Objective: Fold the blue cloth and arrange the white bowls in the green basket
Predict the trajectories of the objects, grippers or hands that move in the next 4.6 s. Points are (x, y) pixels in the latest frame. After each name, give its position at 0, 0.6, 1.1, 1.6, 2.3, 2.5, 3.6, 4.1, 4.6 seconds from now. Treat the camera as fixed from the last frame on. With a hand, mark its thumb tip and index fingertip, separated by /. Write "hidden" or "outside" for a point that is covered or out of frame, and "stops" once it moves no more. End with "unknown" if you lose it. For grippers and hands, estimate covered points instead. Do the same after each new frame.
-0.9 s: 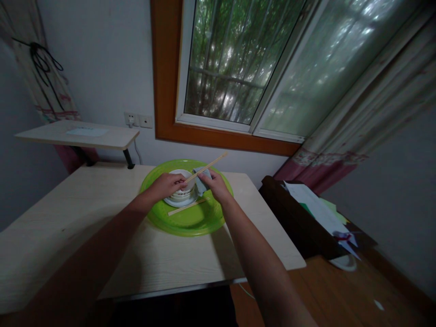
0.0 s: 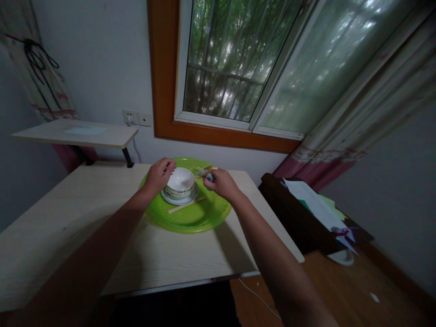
light blue cloth: (206, 174) (202, 193) (202, 196) (202, 197) (200, 201) (200, 201) (201, 200) (199, 201) (216, 185)
wooden chopstick: (195, 169) (189, 209) (186, 209) (186, 210) (184, 211) (183, 211) (184, 212) (184, 212) (191, 210)
left hand: (174, 163)/(175, 166) (172, 163)/(173, 166) (172, 212)/(171, 216) (170, 214)/(164, 211) (164, 213)/(168, 213) (164, 211)/(168, 212) unknown
right hand: (205, 179)/(202, 176) (207, 199)/(203, 197) (206, 201)/(203, 198) (205, 204)/(202, 199) (204, 210)/(196, 200) (204, 210)/(198, 202) (203, 208)/(197, 200) (202, 207)/(197, 202) (213, 186)/(215, 184)

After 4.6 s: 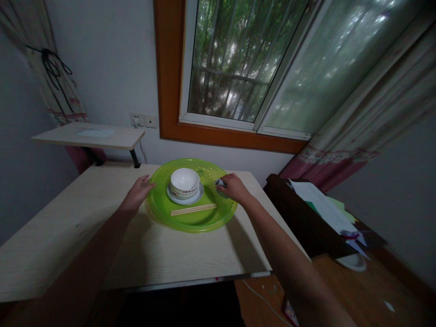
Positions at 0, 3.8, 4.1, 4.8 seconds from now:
light blue cloth: (220, 185) (222, 180) (229, 186) (244, 186)
green plastic basket: (192, 196) (192, 196) (200, 195) (222, 191)
left hand: (155, 183)/(152, 176) (164, 164)/(167, 159) (166, 183)/(162, 174) (190, 183)/(185, 171)
right hand: (217, 187)/(219, 185) (215, 182)/(215, 168) (226, 180)/(224, 171) (240, 181)/(239, 173)

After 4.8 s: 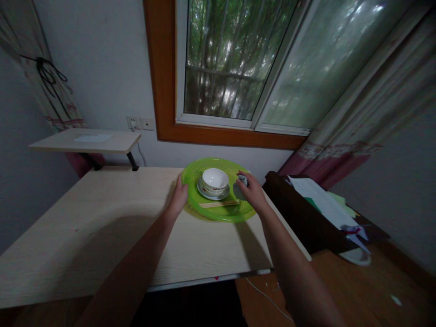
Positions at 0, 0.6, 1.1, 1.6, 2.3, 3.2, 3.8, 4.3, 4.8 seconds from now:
light blue cloth: (241, 184) (245, 183) (207, 186) (170, 195) (169, 222) (186, 225) (170, 203) (175, 192) (161, 179)
green plastic basket: (219, 191) (229, 186) stops
left hand: (187, 184)/(183, 172) (196, 182)/(191, 171) (200, 186)/(196, 177) (163, 187)/(164, 186) (144, 215)/(149, 206) (143, 214)/(148, 207) (147, 214)/(155, 206) (188, 208)/(192, 199) (174, 188)/(177, 181)
right hand: (237, 180)/(236, 172) (240, 179)/(240, 172) (207, 171)/(208, 165) (178, 198)/(182, 191) (166, 245)/(167, 226) (180, 255)/(180, 230) (178, 212)/(174, 203) (197, 214)/(190, 212) (197, 212)/(191, 213)

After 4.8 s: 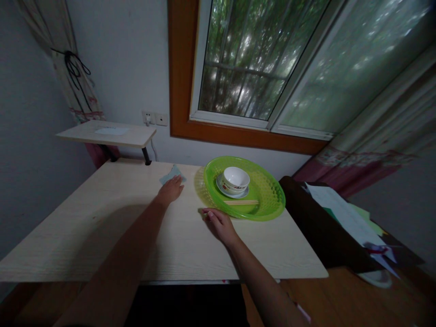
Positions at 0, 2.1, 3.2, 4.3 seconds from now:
light blue cloth: (172, 175) (178, 199) (186, 211) (149, 196)
left hand: (184, 185)/(188, 179) (180, 208)/(186, 205) (184, 225)/(189, 218) (148, 209)/(154, 204)

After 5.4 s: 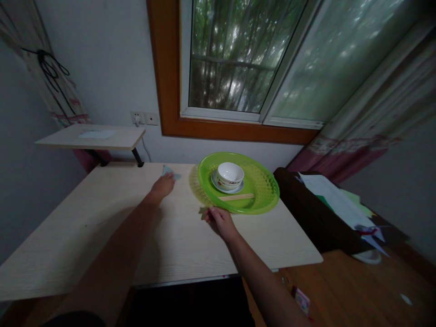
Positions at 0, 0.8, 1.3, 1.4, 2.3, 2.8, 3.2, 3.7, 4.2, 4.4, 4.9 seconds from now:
light blue cloth: (170, 174) (183, 213) (174, 208) (175, 201) (184, 219) (194, 203) (184, 220) (193, 200) (206, 216) (210, 216) (177, 203)
left hand: (181, 184)/(180, 178) (182, 226)/(189, 216) (145, 207)/(147, 199) (145, 207)/(148, 199) (145, 208)/(147, 198) (145, 208)/(146, 198) (145, 208)/(147, 198) (145, 208)/(146, 198) (173, 215)/(182, 209) (210, 227)/(216, 217) (182, 217)/(188, 209)
right hand: (210, 207)/(204, 217) (206, 210)/(202, 217) (174, 231)/(171, 219) (170, 222)/(170, 210) (181, 245)/(179, 229) (190, 219)/(192, 208) (179, 247)/(181, 229) (191, 216)/(192, 206) (228, 216)/(220, 218) (233, 213)/(226, 220) (225, 219)/(221, 229)

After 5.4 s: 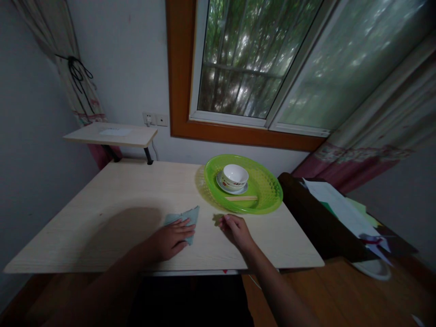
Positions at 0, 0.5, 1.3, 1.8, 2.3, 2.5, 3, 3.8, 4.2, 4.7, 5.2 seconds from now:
light blue cloth: (184, 223) (184, 207) (192, 217) (176, 178) (164, 177) (190, 182) (189, 208) (187, 199) (202, 209) (191, 219) (190, 216)
left hand: (186, 243)/(197, 234) (186, 221)/(194, 217) (194, 235)/(202, 226) (182, 187)/(186, 185) (177, 181)/(177, 178) (201, 190)/(203, 186) (191, 223)/(200, 220) (156, 203)/(160, 195) (156, 203)/(161, 197) (182, 217)/(183, 210) (179, 216)/(179, 214)
right hand: (225, 215)/(219, 223) (229, 214)/(222, 221) (228, 215)/(222, 223) (228, 215)/(221, 225) (226, 216)/(220, 226) (227, 215)/(220, 225) (227, 215)/(221, 225) (182, 213)/(181, 203) (199, 227)/(197, 215) (204, 215)/(198, 212) (196, 218)/(198, 214)

